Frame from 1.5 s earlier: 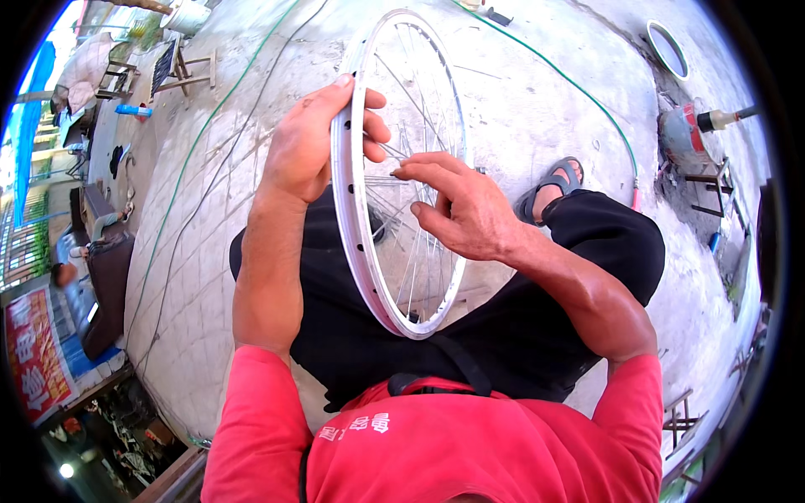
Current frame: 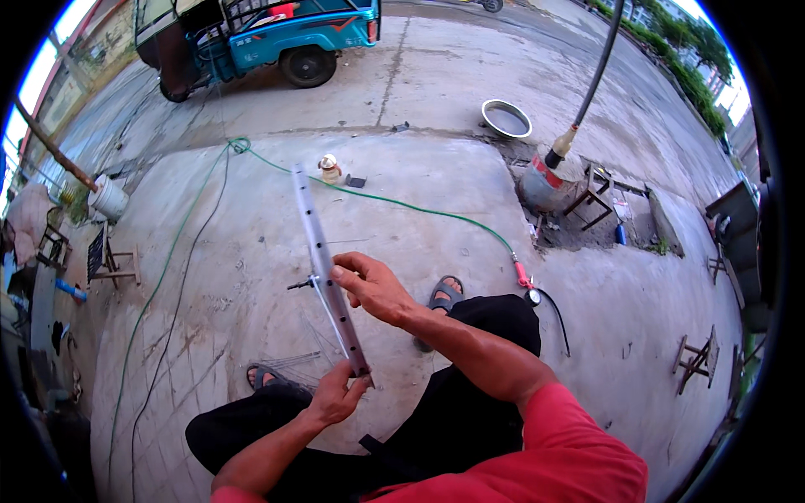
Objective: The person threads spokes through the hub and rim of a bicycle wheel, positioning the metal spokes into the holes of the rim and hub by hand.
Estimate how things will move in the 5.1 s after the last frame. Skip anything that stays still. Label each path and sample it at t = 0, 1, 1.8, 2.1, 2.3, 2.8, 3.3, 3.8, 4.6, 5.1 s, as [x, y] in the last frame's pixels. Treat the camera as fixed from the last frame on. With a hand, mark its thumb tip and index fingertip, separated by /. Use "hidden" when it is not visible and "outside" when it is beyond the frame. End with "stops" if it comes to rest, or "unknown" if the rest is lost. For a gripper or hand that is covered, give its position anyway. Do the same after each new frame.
silver spoked bicycle wheel: [327, 279] [320, 237] [330, 322] [332, 319] [333, 320] [340, 325] [331, 331] [330, 302] [188, 273] [232, 238]
small dark spoke wrench: hidden hidden [366, 273] [383, 267] hidden hidden hidden [404, 261] [427, 253] [414, 245]
left hand: [367, 380]/[365, 372] [378, 385]/[371, 376] [305, 304]/[304, 308] [288, 295]/[288, 297] [295, 297]/[295, 298] [292, 294]/[301, 299] [254, 281]/[278, 293] [224, 291]/[252, 301] unknown
right hand: [333, 269]/[332, 267] [349, 381]/[353, 364] [335, 246]/[338, 227] [353, 238]/[354, 224] [356, 243]/[350, 232] [342, 284]/[336, 273] [346, 262]/[342, 252] [384, 223]/[374, 216] [485, 184]/[436, 209] [483, 194]/[425, 206]

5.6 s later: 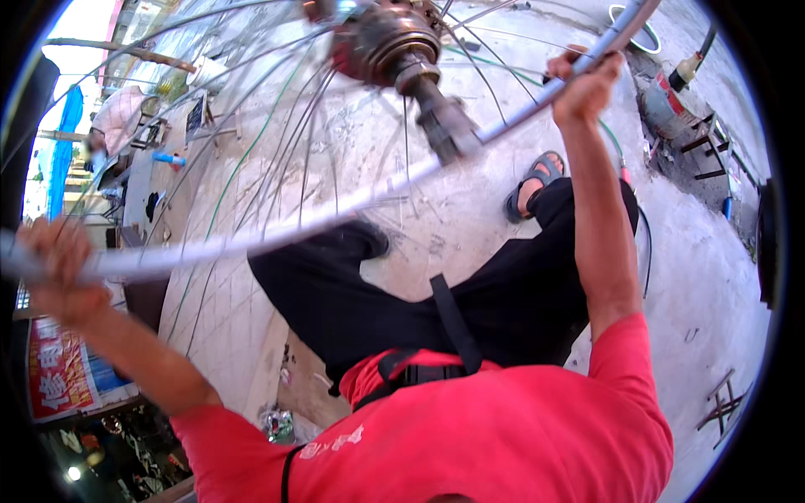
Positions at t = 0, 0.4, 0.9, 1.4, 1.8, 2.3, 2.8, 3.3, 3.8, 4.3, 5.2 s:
silver spoked bicycle wheel: [377, 38] [365, 37] [324, 29] [301, 49] [354, 70] [362, 105] [370, 119] [377, 113] [432, 144] [434, 138] [420, 116]
small dark spoke wrench: [548, 79] [536, 82] [527, 81] [570, 75] [568, 69] [565, 62] hidden hidden hidden hidden hidden
left hand: [26, 240]/[37, 251] [51, 195]/[66, 200] [30, 202]/[40, 201] [65, 212]/[78, 216] [158, 161]/[172, 165] [166, 173]/[182, 177] [210, 183]/[230, 191] [217, 175]/[237, 186] [285, 154]/[309, 167] [301, 170]/[319, 179] [321, 148]/[308, 148]
right hand: [619, 58]/[568, 51] [595, 56]/[550, 57] [594, 51]/[544, 52] [633, 49]/[589, 41] [603, 35]/[566, 40] [617, 28]/[580, 42] [589, 33]/[560, 37] [579, 26]/[551, 35] [502, 51]/[512, 73] [457, 40]/[483, 63] outside/[511, 42]

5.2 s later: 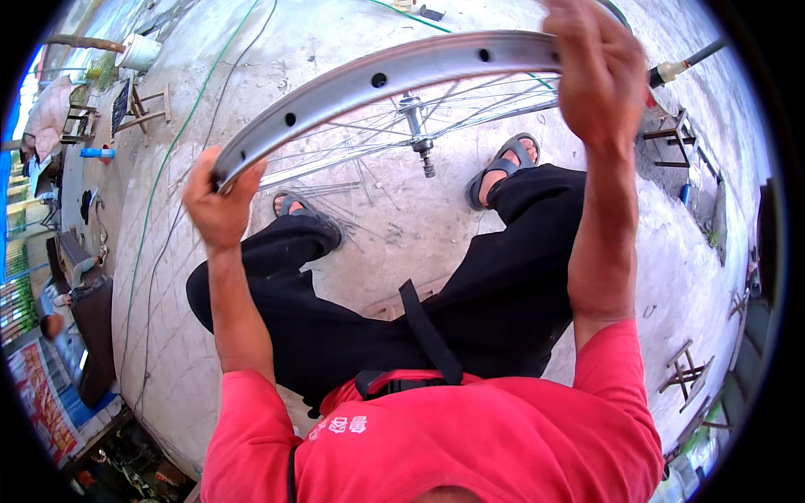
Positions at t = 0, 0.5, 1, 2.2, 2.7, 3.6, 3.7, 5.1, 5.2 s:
silver spoked bicycle wheel: [413, 119] [381, 124] [394, 124] [378, 125] [341, 134] [356, 128] [362, 129] [389, 128] [386, 129]
small dark spoke wrench: hidden hidden hidden hidden hidden [441, 101] [440, 103] [476, 110] [475, 110]
left hand: [263, 154]/[246, 154] [221, 158]/[201, 161] [218, 158]/[194, 163] [248, 134]/[228, 144] [278, 127]/[259, 133] [334, 111]/[339, 76] [339, 114]/[344, 78] [343, 130]/[349, 135] [342, 121]/[351, 127]
right hand: outside/[555, 41] outside/[554, 31] outside/[576, 23] outside/[527, 10] [461, 40]/[467, 44] [408, 29]/[416, 35] [407, 32]/[413, 40] [483, 38]/[451, 52] [480, 39]/[448, 53]

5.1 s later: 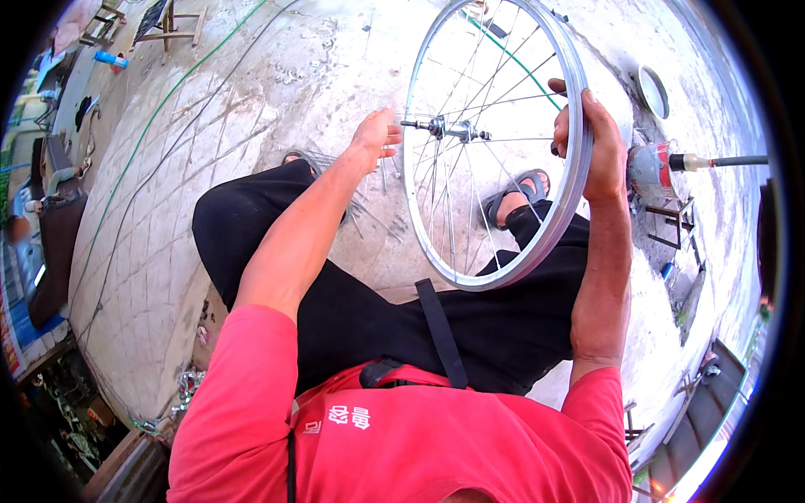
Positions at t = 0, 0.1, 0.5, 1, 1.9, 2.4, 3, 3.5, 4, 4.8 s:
silver spoked bicycle wheel: [468, 131] [466, 130] [466, 131] [476, 134] [489, 131] [479, 134] [488, 174] [479, 160] [477, 158] [489, 165]
thin metal spoke: hidden hidden hidden [427, 101] [425, 139] [424, 159] [410, 181] [449, 122] [477, 120] [480, 141]
small dark spoke wrench: [555, 148] [555, 149] [554, 152] hidden hidden hidden hidden [546, 109] [539, 112] [540, 130]
left hand: [394, 110]/[393, 117] [397, 101]/[398, 110] [419, 103]/[422, 114] [416, 81]/[406, 78] [457, 143]/[467, 141] [424, 186]/[430, 184] [447, 180]/[447, 177] [478, 131]/[475, 129] [482, 143]/[460, 138] [486, 125]/[485, 129]
right hand: [590, 93]/[551, 87] [589, 94]/[549, 88] [589, 97]/[548, 91] [591, 100]/[551, 93] [577, 95]/[539, 95] [529, 84]/[503, 87] [538, 50]/[508, 66] [567, 38]/[535, 55] [567, 46]/[529, 54] [583, 66]/[543, 93]

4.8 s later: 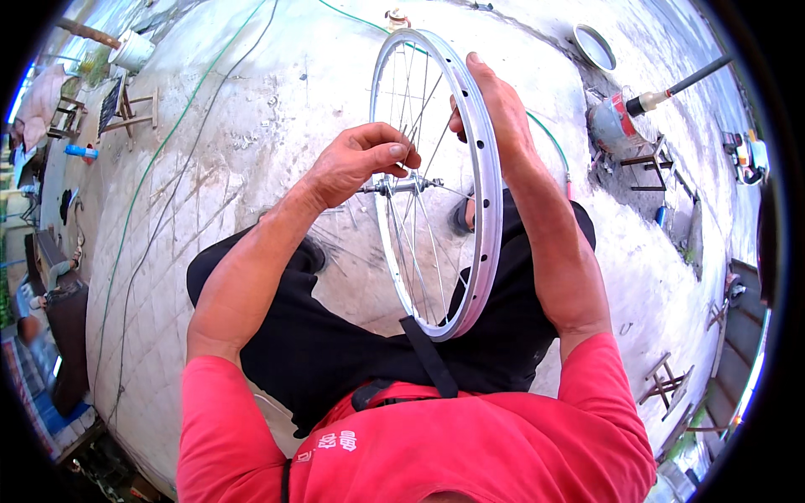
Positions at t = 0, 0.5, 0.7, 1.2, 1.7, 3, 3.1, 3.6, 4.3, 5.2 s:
silver spoked bicycle wheel: [418, 184] [416, 184] [413, 181] [401, 179] [389, 174] [405, 171] [407, 170] [414, 179] [407, 183] [371, 173]
thin metal spoke: [405, 163] [405, 139] [403, 130] [403, 139] hidden [429, 145] [431, 146] [442, 165] [432, 168] hidden
small dark spoke wrench: [458, 134] [460, 147] [456, 148] [432, 159] hidden [440, 146] [446, 146] [450, 133] hidden hidden
left hand: [404, 148]/[408, 151] [401, 127]/[413, 140] [396, 120]/[415, 139] [402, 123]/[414, 137] [399, 127]/[405, 117] [413, 145]/[419, 150] [415, 147]/[421, 150] [428, 159]/[425, 161] [420, 164]/[419, 165] [359, 152]/[375, 145]
right hand: [478, 56]/[453, 97] [481, 65]/[446, 100] [480, 72]/[445, 100] [419, 116]/[403, 108] [410, 106]/[398, 99] [430, 109]/[412, 104] [435, 101]/[419, 98] [440, 83]/[428, 84] [431, 85]/[421, 91] [347, 77]/[346, 76]

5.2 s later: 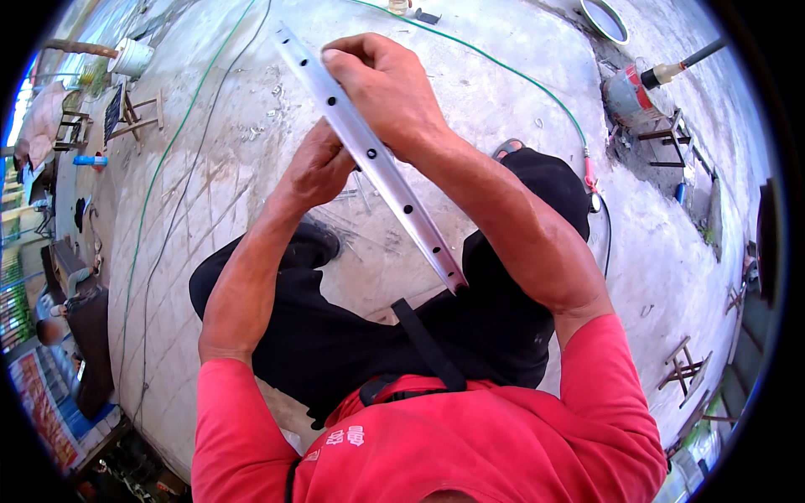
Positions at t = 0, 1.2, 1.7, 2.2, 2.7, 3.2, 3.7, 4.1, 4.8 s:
silver spoked bicycle wheel: [371, 157] [344, 135] [341, 137] [346, 169] [350, 176] [344, 180] [330, 200] [365, 181] [357, 174]
thin metal spoke: hidden [294, 175] [293, 175] [329, 161] [362, 150] [378, 151] [385, 149] [391, 147] [379, 142]
small dark spoke wrench: hidden hidden hidden [454, 142] hidden hidden hidden [448, 119] hidden
small metal spoke nipple: hidden hidden hidden [427, 116] [382, 135] [375, 140] [313, 153] [421, 71] hidden
left hand: [358, 136]/[375, 127] [287, 165]/[313, 180] [288, 158]/[313, 178] [326, 164]/[338, 169] [356, 150]/[367, 160] [368, 154]/[370, 161] [361, 159]/[380, 156] [376, 148]/[378, 159] [367, 140]/[385, 139]
right hand: [333, 60]/[334, 58] [425, 175]/[424, 171] [433, 164]/[434, 163] [429, 121]/[427, 120] [396, 143]/[383, 123] [402, 148]/[385, 133] [338, 153]/[321, 141] [432, 71]/[423, 64] [372, 155]/[363, 136]

